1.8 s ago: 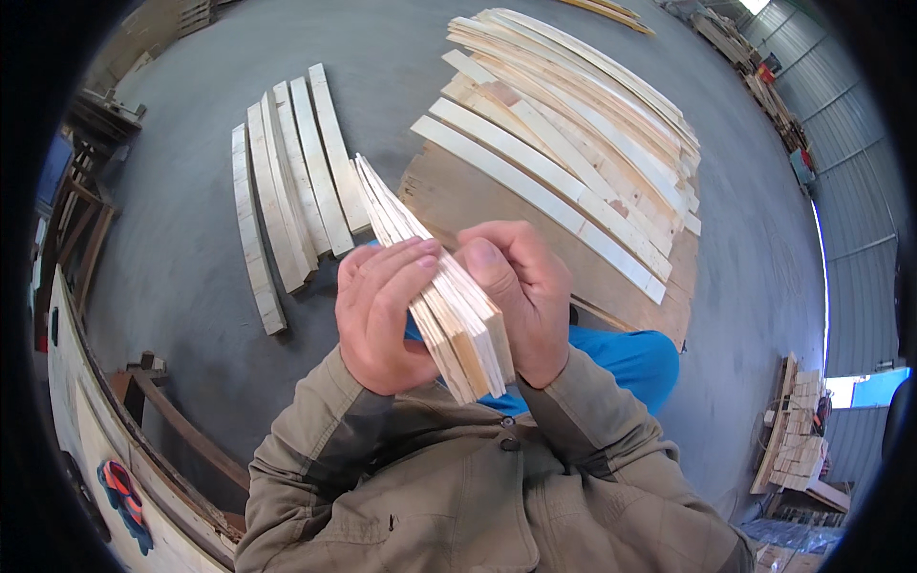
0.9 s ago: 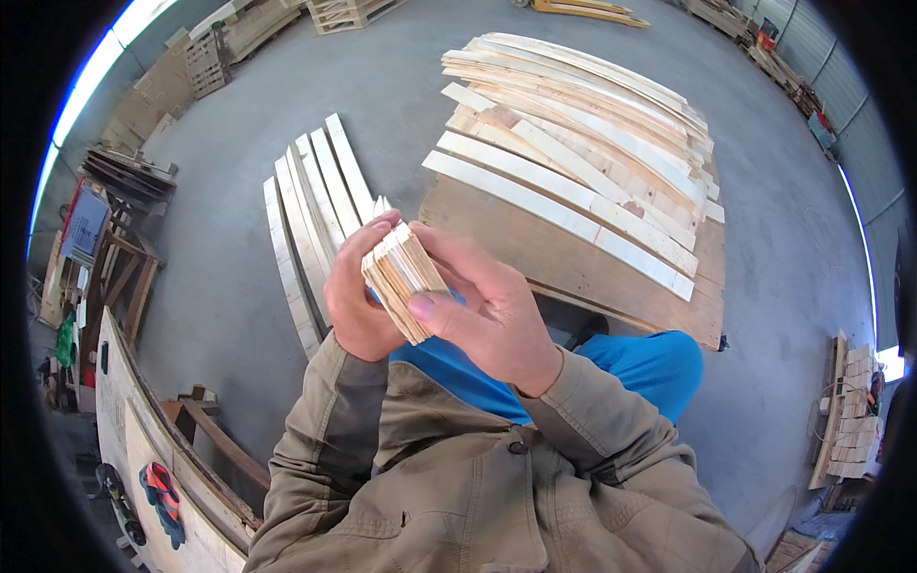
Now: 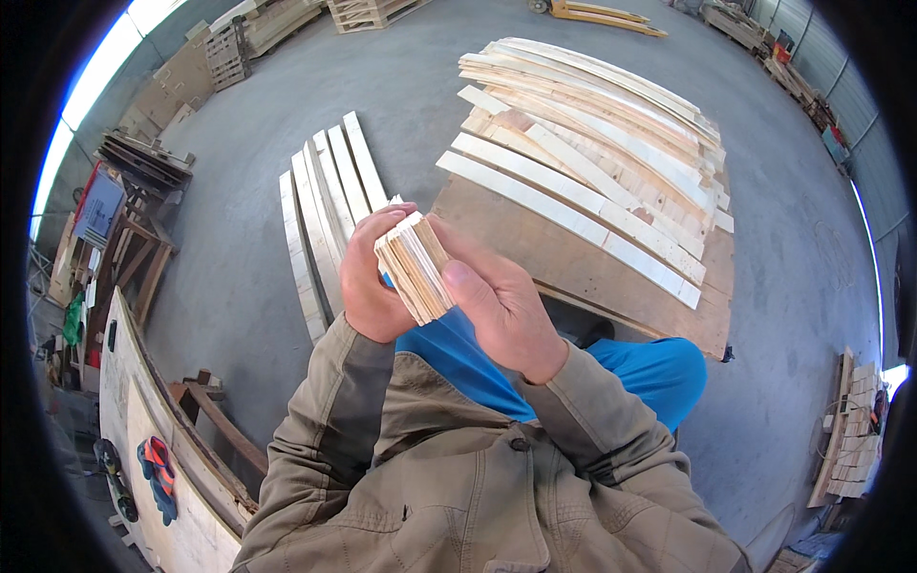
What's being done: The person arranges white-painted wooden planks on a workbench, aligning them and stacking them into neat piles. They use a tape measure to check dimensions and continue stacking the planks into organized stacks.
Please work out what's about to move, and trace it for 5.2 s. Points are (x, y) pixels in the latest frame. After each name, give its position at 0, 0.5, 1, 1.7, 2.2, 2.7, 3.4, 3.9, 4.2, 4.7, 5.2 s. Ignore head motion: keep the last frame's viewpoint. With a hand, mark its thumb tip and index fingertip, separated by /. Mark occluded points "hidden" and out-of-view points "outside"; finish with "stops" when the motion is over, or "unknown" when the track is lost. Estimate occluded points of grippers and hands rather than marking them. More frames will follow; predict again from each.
bundle of thin wooden planks: (408, 251) (428, 256) (443, 279) (503, 276) (526, 237) (525, 224) (599, 248) (576, 288) (583, 284) (594, 290) (583, 291)
left hand: (451, 270)/(399, 213) (457, 267)/(415, 221) (438, 305)/(448, 246) (498, 300)/(520, 263) (547, 276)/(569, 211) (503, 247)/(505, 217) (600, 269)/(604, 247) (589, 302)/(595, 288) (585, 301)/(594, 285) (576, 300)/(589, 280) (571, 300)/(585, 281)
right hand: (443, 271)/(426, 223) (421, 309)/(459, 233) (439, 344)/(454, 273) (501, 330)/(537, 280) (601, 286)/(629, 240) (625, 287)/(653, 235) (712, 308)/(722, 284) (664, 346)/(677, 326) (666, 340)/(681, 314) (666, 330)/(670, 317) (704, 329)/(720, 320)

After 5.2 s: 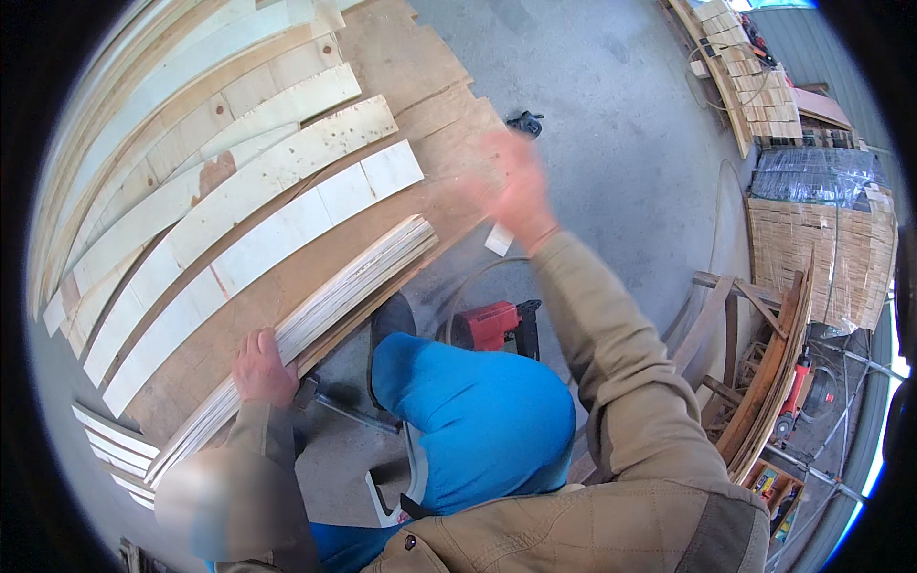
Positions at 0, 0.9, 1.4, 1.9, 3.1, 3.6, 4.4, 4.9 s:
bundle of thin wooden planks: (284, 340) (285, 354) (273, 349) (256, 365) (251, 374) (245, 382) stops
black tape measure with green blade: (526, 125) (536, 148) (584, 249) (605, 253) (344, 346) (331, 342) (343, 348) (328, 357)
left hand: (290, 363)/(271, 334) (279, 377)/(264, 340) (290, 356)/(273, 335) (308, 340)/(284, 323) (309, 342)/(291, 317) (304, 344)/(291, 323) (298, 335)/(291, 328) (296, 333)/(291, 328)
right hand: (465, 185)/(481, 144) (525, 159)/(533, 141) (600, 236)/(576, 232) (678, 202)/(587, 197) (332, 369)/(341, 324) (325, 366)/(327, 315) (340, 341)/(329, 290) (333, 348)/(312, 306)

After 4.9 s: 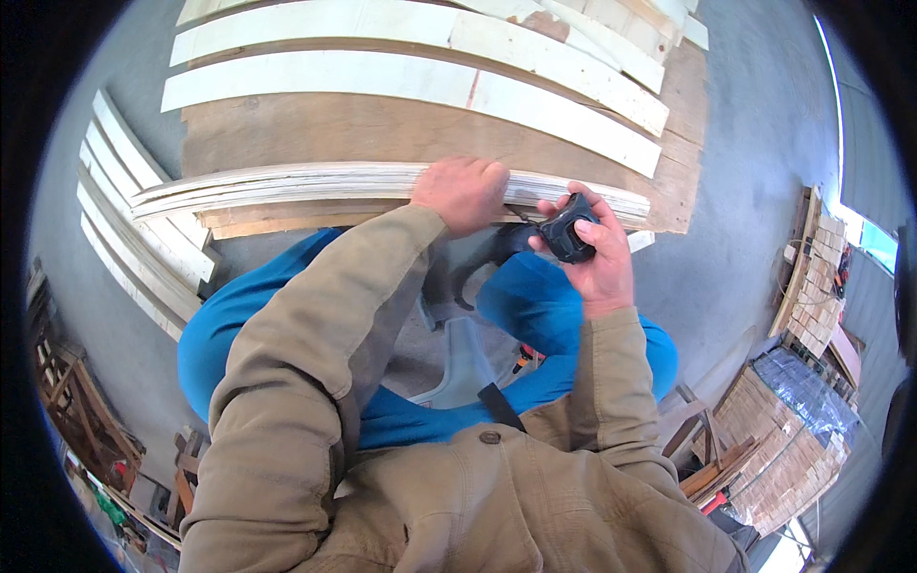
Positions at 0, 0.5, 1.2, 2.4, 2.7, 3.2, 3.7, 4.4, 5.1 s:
black tape measure with green blade: (567, 231) (566, 225) (526, 204) (526, 197) (612, 223) (643, 284) (500, 335) (491, 325) (486, 324)
right hand: (580, 228)/(573, 187) (603, 216)/(557, 184) (521, 221)/(533, 159) (523, 214)/(532, 181) (605, 232)/(606, 219) (640, 254)/(632, 254) (494, 300)/(489, 310) (490, 292)/(493, 302) (487, 294)/(490, 299)

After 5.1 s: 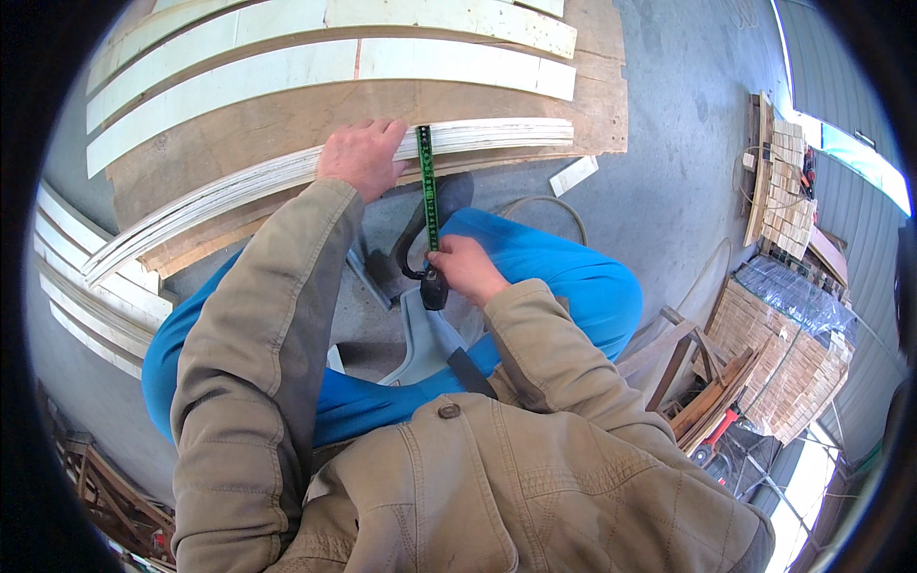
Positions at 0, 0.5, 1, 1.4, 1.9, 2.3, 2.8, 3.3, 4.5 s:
black tape measure with green blade: (434, 288) (433, 288) (431, 287) (429, 288) (429, 289) (427, 288) (427, 287) (429, 286) (450, 161)
left hand: (401, 162)/(397, 133) (400, 162)/(411, 121) (400, 162)/(411, 122) (398, 164)/(409, 124) (401, 165)/(410, 123) (396, 162)/(408, 124) (399, 167)/(399, 129) stops
right hand: (427, 257)/(432, 262) (427, 254)/(432, 262) (426, 254)/(431, 260) (426, 255)/(428, 259) (424, 255)/(426, 259) (424, 256)/(426, 261) (423, 257)/(424, 258) (426, 254)/(427, 254) (453, 122)/(444, 123)

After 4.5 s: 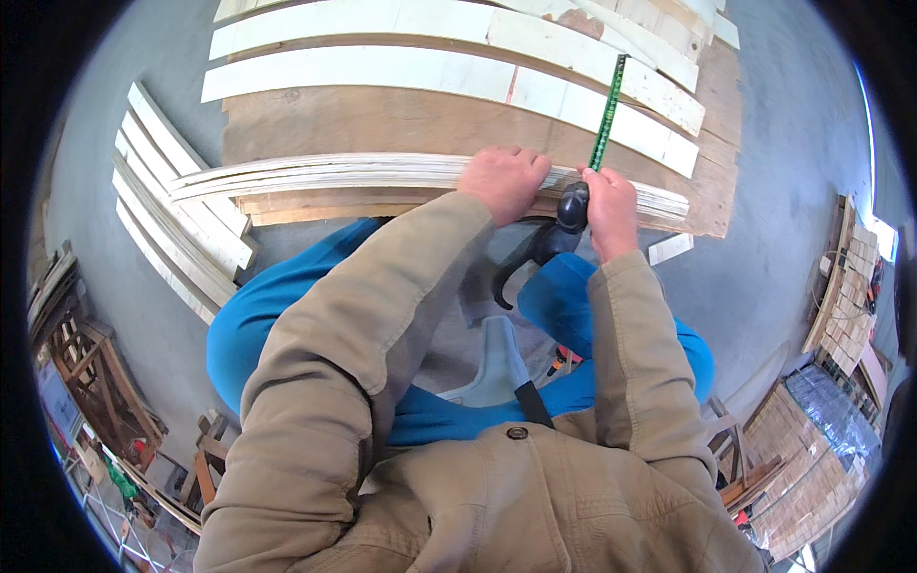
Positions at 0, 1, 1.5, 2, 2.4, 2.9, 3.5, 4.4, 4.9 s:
bundle of thin wooden planks: (437, 172) (422, 172) (408, 169) (402, 169) (399, 170) (399, 169) (401, 170) (394, 170) (416, 170)
black tape measure with green blade: (573, 208) (586, 204) (418, 322) (402, 318) (403, 316) (405, 316) (405, 316) (426, 305) (443, 227)
left hand: (530, 198)/(538, 169) (384, 188)/(382, 160) (387, 186)/(382, 161) (380, 184)/(384, 160) (381, 184)/(384, 159) (381, 185)/(405, 147) (389, 181)/(392, 140) (390, 190)/(390, 159) (381, 189)/(384, 155)
right hand: (585, 171)/(575, 170) (595, 167)/(584, 170) (414, 285)/(418, 301) (395, 286)/(400, 300) (398, 282)/(408, 298) (400, 283)/(409, 296) (399, 283)/(408, 294) (423, 268)/(434, 279) (444, 182)/(442, 194)

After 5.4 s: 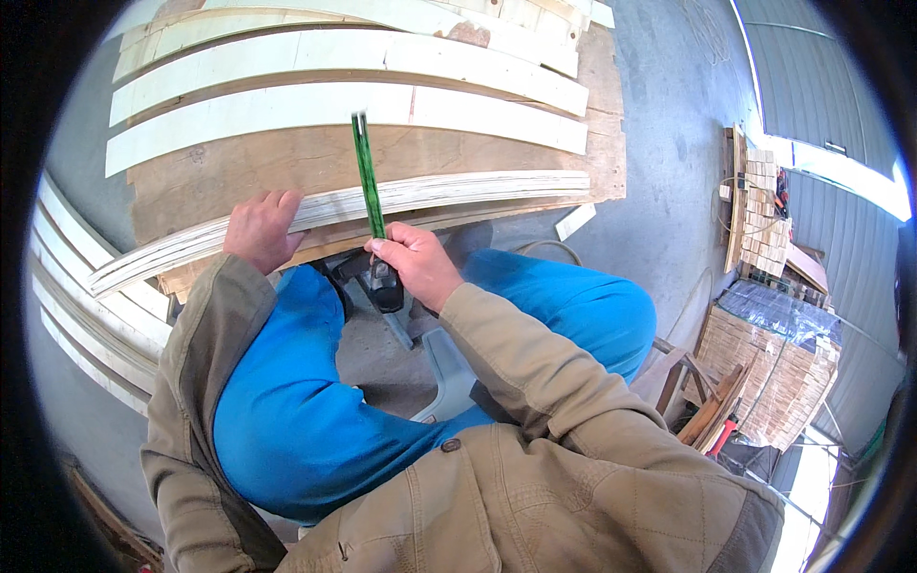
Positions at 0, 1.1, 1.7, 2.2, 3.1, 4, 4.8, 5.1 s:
bundle of thin wooden planks: (332, 206) (338, 203) (349, 202) (330, 206) (322, 210) (287, 218) (430, 180) (453, 175)
black tape measure with green blade: (384, 285) (445, 265) (454, 259) (480, 257) (465, 227) (468, 236) (492, 319) (417, 417)
left hand: (296, 234)/(292, 205) (297, 230)/(290, 201) (294, 231)/(291, 198) (302, 230)/(297, 200) (310, 232)/(303, 202) (155, 271)/(147, 251) (290, 218)/(288, 196) (301, 212)/(302, 189)
right hand: (371, 245)/(378, 259) (443, 224)/(427, 235) (456, 222)/(442, 228) (465, 217)/(470, 192) (453, 206)/(462, 170) (463, 209)/(472, 171) (466, 279)/(466, 276) (409, 449)/(395, 416)

